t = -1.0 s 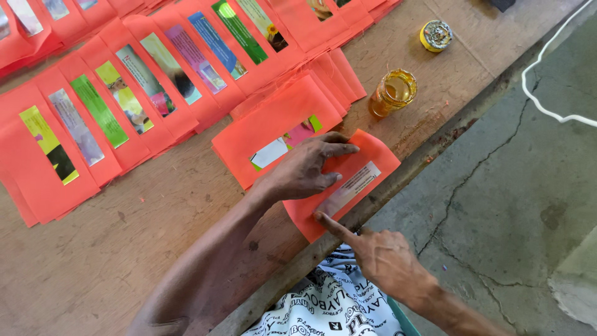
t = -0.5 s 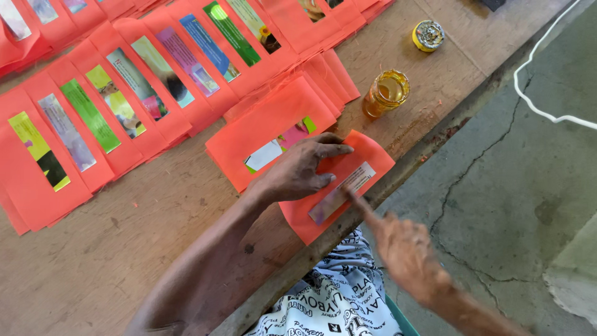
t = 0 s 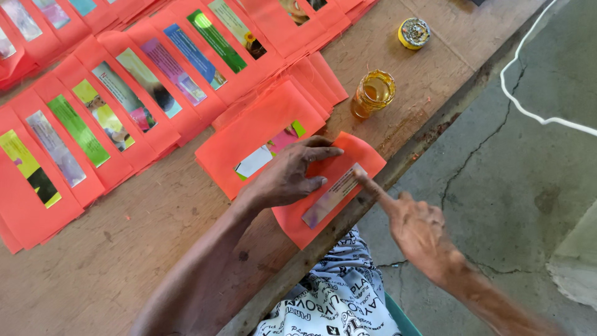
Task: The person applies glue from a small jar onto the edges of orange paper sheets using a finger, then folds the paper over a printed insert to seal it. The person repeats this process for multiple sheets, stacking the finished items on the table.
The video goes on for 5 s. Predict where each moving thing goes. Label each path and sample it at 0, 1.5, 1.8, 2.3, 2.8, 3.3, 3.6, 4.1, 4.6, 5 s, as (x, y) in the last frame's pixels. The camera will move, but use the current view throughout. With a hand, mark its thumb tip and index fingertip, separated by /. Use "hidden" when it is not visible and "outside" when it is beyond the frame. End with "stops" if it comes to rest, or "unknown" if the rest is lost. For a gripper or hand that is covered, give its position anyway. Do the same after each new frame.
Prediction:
orange sheet with pale purple printed strip: (329, 189) (341, 107) outside outside (254, 7) (258, 11) (260, 3) (249, 3) stops
left hand: (321, 184)/(341, 153) (305, 151)/(320, 97) outside (247, 9)/outside (252, 24)/outside (255, 25)/outside (242, 13)/outside (251, 11)/(227, 10) outside (264, 9)/outside
right hand: (394, 207)/(365, 176) (461, 113)/(480, 36) outside outside outside outside outside outside stops

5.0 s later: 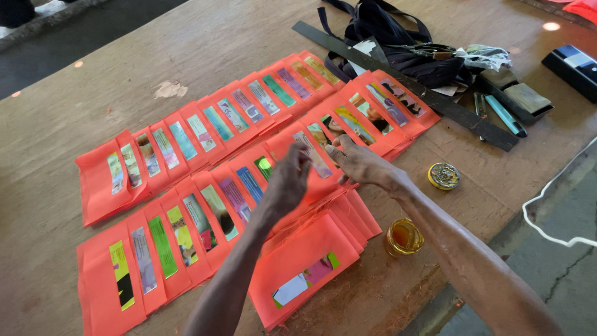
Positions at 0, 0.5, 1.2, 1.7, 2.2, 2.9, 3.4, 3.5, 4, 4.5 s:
orange sheet with white, pink and green strip: (302, 268) (303, 269) (310, 261) (305, 267) outside outside (377, 326) (375, 326) (367, 317) (362, 315)
left hand: (309, 163)/(305, 150) (319, 217)/(318, 206) (307, 258)/(308, 257) (310, 268)/(303, 233) outside/(131, 296) outside outside/(373, 301) (353, 334)/(372, 300) (342, 328)/(364, 294) (339, 326)/(362, 291)
right hand: (328, 148)/(335, 147) (352, 156)/(360, 129) (348, 250)/(348, 222) (329, 219)/(338, 199) (325, 226)/(329, 203) (407, 280)/(398, 231) (419, 271)/(404, 232) (420, 273)/(408, 237) outside/(438, 302) outside/(406, 298)

